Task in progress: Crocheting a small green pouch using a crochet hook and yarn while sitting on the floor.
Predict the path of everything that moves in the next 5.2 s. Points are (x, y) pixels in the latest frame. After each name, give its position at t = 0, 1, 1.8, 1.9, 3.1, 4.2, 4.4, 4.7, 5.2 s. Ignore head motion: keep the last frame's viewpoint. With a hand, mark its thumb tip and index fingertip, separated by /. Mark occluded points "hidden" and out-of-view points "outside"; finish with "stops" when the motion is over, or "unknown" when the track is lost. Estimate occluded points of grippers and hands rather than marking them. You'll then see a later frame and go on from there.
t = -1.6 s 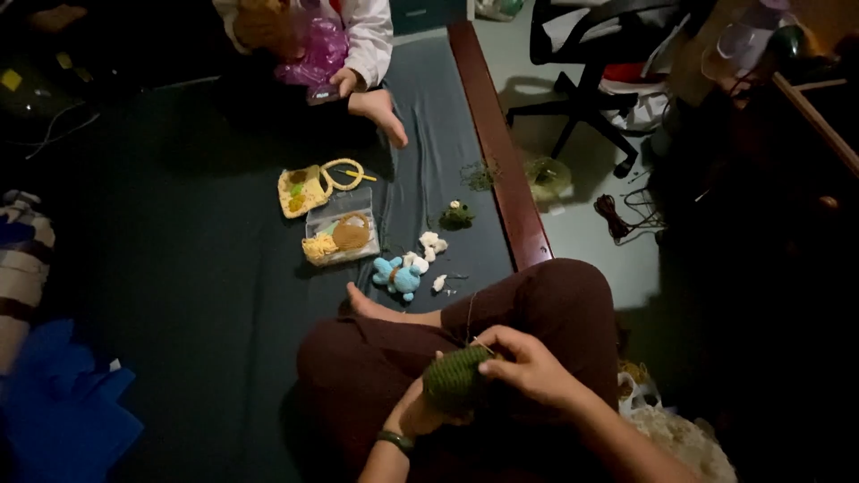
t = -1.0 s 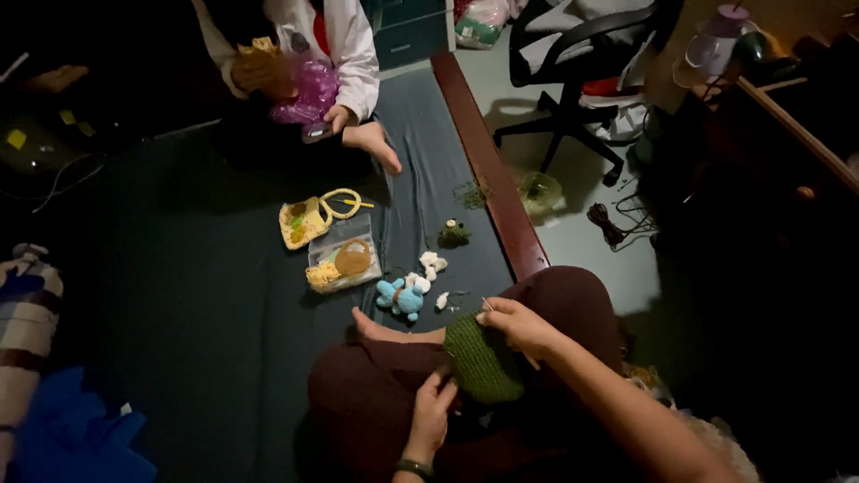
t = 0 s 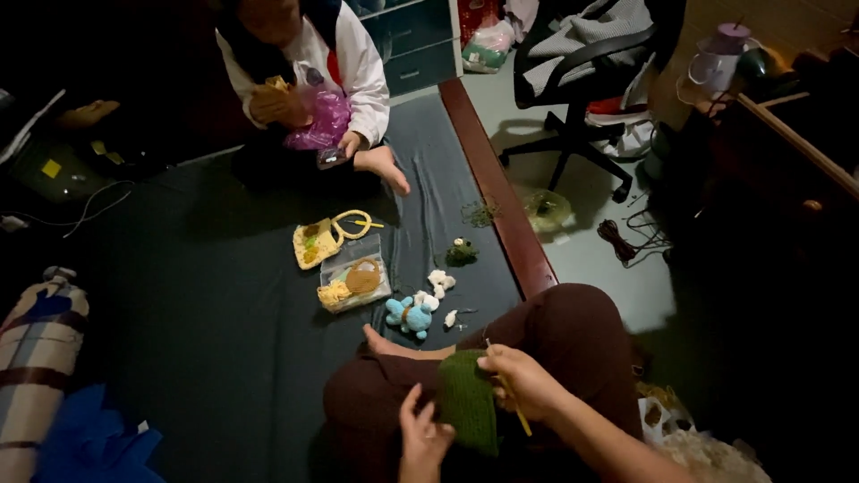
green crocheted pouch: (467, 402) (441, 356) (454, 357) (456, 358) (441, 365) (468, 387) (471, 390) (462, 396) (465, 373)
yellow-handled crochet hook: (510, 394) (470, 322) (447, 329) (444, 330) (480, 387) (508, 369) (512, 368) (503, 368) (498, 368)
left hand: (431, 410)/(411, 393) (422, 379)/(419, 359) (410, 350)/(439, 334) (416, 355)/(449, 330) (426, 373)/(428, 342) (438, 369)/(438, 352) (439, 368)/(449, 359) (430, 370)/(436, 363) (357, 385)/(349, 360)
right hand: (487, 359)/(493, 367) (461, 337)/(462, 339) (444, 342)/(448, 342) (443, 342)/(447, 344) (456, 425)/(452, 392) (506, 388)/(503, 381) (513, 386)/(510, 379) (493, 384)/(495, 383) (484, 384)/(489, 378)

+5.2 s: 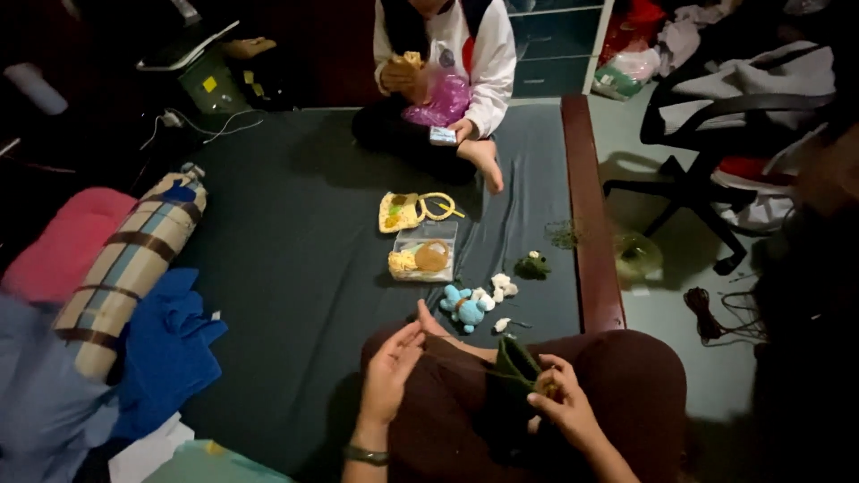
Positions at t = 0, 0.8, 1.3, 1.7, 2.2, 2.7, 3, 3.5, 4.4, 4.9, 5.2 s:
green crocheted pouch: (515, 381) (579, 296) (564, 285) (536, 285) (550, 291) (530, 370) (523, 420) (537, 436) (516, 469) (519, 468) (511, 442)
yellow-handled crochet hook: (550, 389) (585, 267) (570, 240) (548, 245) (575, 257) (562, 354) (559, 389) (559, 410) (536, 439) (535, 450) (537, 457)
green yarn strand: (456, 365) (357, 224) hidden hidden hidden hidden (499, 365) (467, 399) (498, 398) (497, 404) (495, 409)
left hand: (417, 351)/(415, 326) (191, 200)/(187, 173) (229, 316)/(244, 300) (409, 295)/(448, 278) (466, 166)/(607, 80) (542, 390)/(534, 343) (520, 400)/(515, 384) (498, 437)/(504, 423) (520, 459)/(515, 394) (522, 466)/(526, 398) (522, 466)/(532, 407)
right hand: (531, 399)/(537, 395) (581, 290)/(575, 272) (560, 264)/(552, 234) (548, 269)/(525, 255) (572, 280)/(550, 272) (554, 371)/(551, 340) (556, 401)/(545, 388) (556, 431)/(555, 423) (544, 453)/(532, 428) (559, 472)/(533, 445) (573, 473)/(542, 454)

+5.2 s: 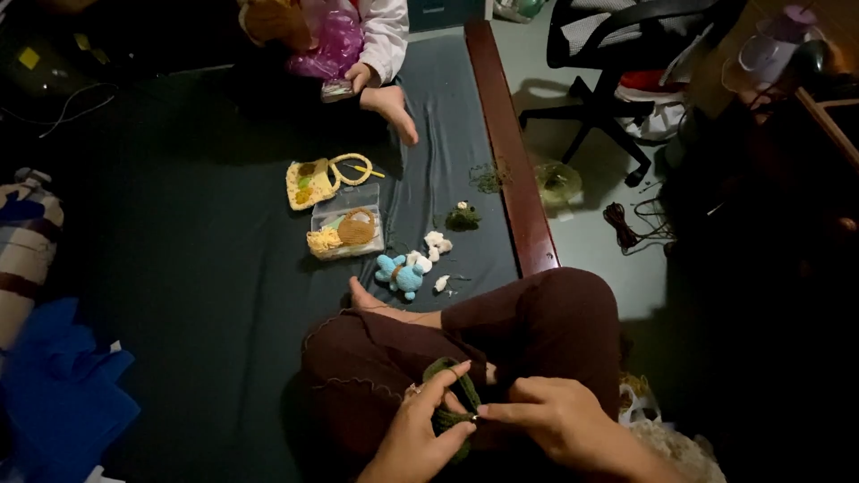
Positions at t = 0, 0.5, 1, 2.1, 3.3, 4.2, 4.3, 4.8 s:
green crocheted pouch: (454, 409) (439, 371) (451, 388) (439, 369) (462, 442) (465, 458) stops
yellow-handled crochet hook: (481, 417) (481, 406) (481, 397) (490, 402) (502, 406) (508, 427) (501, 429) (500, 426)
green yarn strand: (432, 380) (425, 388) (424, 381) (412, 394) (417, 396) (415, 406) (415, 410) (409, 411)
left hand: (468, 429)/(469, 367) (465, 416)/(473, 362) (477, 407)/(451, 363) (465, 412)/(481, 385) (465, 427)/(472, 383) (472, 446)/(489, 418) (476, 446)/(489, 423) (465, 442)/(467, 440)
right hand: (516, 422)/(485, 413) (505, 417)/(479, 398) (491, 403)/(488, 395) (500, 414)/(484, 401) (502, 416)/(491, 407) (518, 432)/(493, 412) (514, 439)/(485, 418) (510, 433)/(485, 423)

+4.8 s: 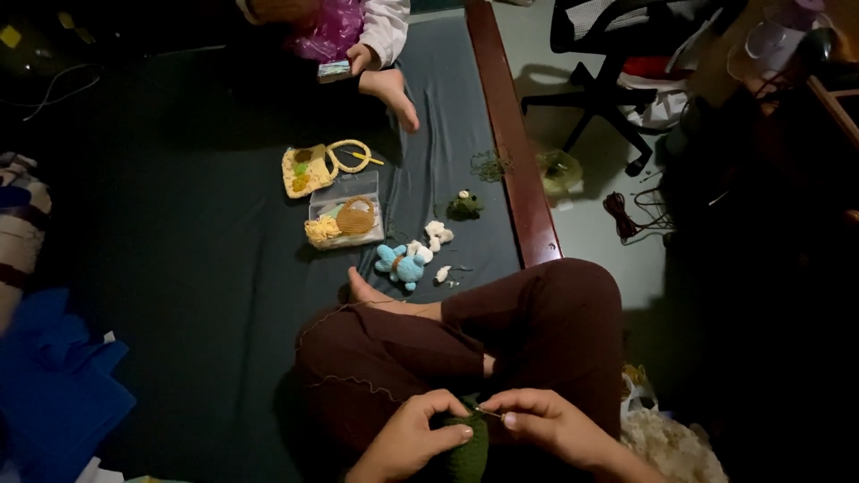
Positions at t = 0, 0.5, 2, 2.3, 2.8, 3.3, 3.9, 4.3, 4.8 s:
green crocheted pouch: (466, 447) (450, 391) (477, 427) (478, 426) (468, 418) (488, 427) (492, 435) (492, 439) (477, 426)
yellow-handled crochet hook: (501, 416) (482, 411) (492, 385) (495, 390) (506, 382) (511, 382) (513, 391) (513, 395) (508, 390)
green yarn strand: (409, 401) (410, 395) (408, 390) (408, 391) (407, 387) (416, 377) (415, 373) (414, 371) (417, 389)
left hand: (466, 433)/(468, 430) (469, 424)/(457, 423) (464, 408)/(472, 407) (461, 412)/(473, 409) (458, 408)/(468, 405) (462, 391)/(470, 371) (446, 383)/(451, 362) (444, 380)/(447, 353) (471, 406)/(470, 373)
right hand: (511, 423)/(485, 413) (513, 425)/(485, 406) (510, 397)/(483, 375) (509, 402)/(481, 379) (529, 398)/(509, 376) (499, 404)/(500, 404) (499, 413)/(499, 413) (497, 417)/(501, 421) (501, 401)/(500, 386)

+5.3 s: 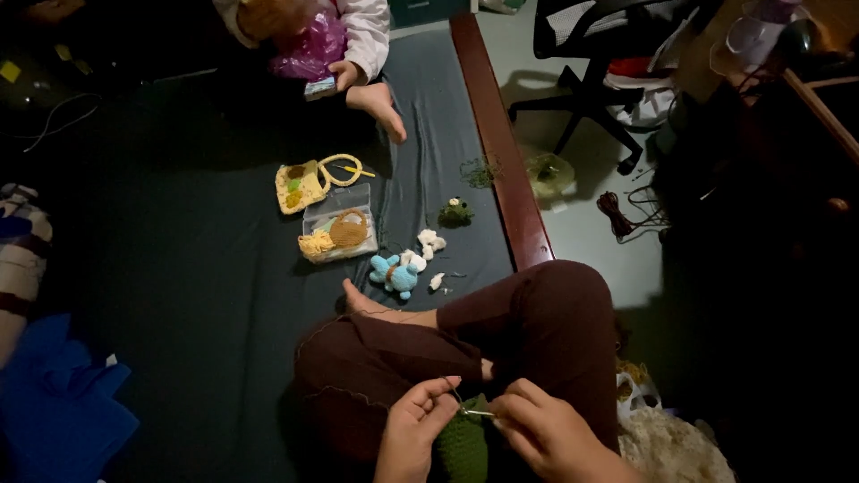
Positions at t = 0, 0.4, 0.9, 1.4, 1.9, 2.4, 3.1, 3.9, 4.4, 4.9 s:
green crocheted pouch: (463, 444) (463, 447) (468, 450) (480, 450) (478, 449) (475, 447) (472, 453) (447, 402) (430, 370) (439, 379)
yellow-handled crochet hook: (489, 415) (488, 417) (482, 419) (486, 430) (485, 427) (484, 417) (488, 415) (481, 413) (477, 396) (474, 381)
green yarn strand: (416, 396) (416, 397) (415, 400) (398, 409) (403, 407) (400, 397) (413, 413) (411, 406) (417, 408) (420, 403)
left hand: (451, 403)/(458, 385) (455, 406)/(461, 386) (446, 393)/(462, 379) (424, 468)/(429, 465) (429, 432)/(436, 433) (459, 440)/(462, 394) (475, 440)/(472, 383) (464, 426)/(467, 377) (465, 399)/(465, 372) (476, 404)/(462, 370)
right hand: (505, 428)/(493, 414) (502, 430)/(492, 420) (494, 427)/(470, 401) (504, 435)/(483, 430) (503, 433)/(481, 428) (496, 425)/(477, 417) (497, 425)/(480, 412) (511, 430)/(483, 411) (499, 414)/(475, 389) (498, 407)/(479, 391)

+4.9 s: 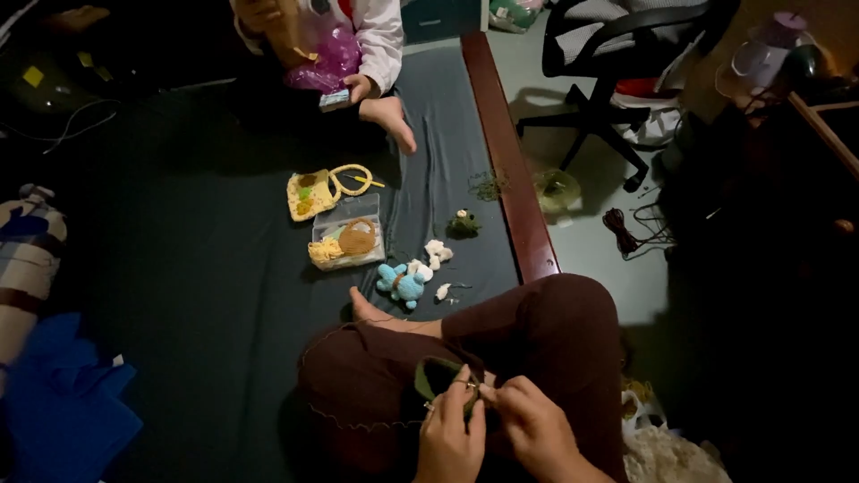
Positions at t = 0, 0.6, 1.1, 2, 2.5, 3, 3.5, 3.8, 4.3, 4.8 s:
green crocheted pouch: (444, 385) (465, 400) (455, 407) (470, 409) (474, 447) (468, 461) (485, 444) (473, 441) (450, 384) (469, 415)
yellow-handled crochet hook: (479, 388) (497, 395) (484, 405) (494, 410) (493, 405) (505, 428) (509, 426) (492, 425) (491, 409) (510, 403)
left hand: (481, 411)/(467, 376) (467, 406)/(453, 366) (468, 417)/(481, 382) (481, 430)/(488, 392) (479, 429)/(485, 387) (468, 451)/(492, 426) (484, 450)/(484, 439) (476, 446)/(476, 443) (480, 427)/(478, 423) (482, 418)/(476, 410)
right hand: (502, 414)/(484, 398) (507, 413)/(480, 389) (528, 426)/(489, 410) (520, 427)/(486, 407) (513, 419)/(499, 402) (526, 433)/(514, 424) (524, 434)/(496, 423) (525, 434)/(496, 426) (521, 430)/(492, 405) (524, 421)/(493, 398)

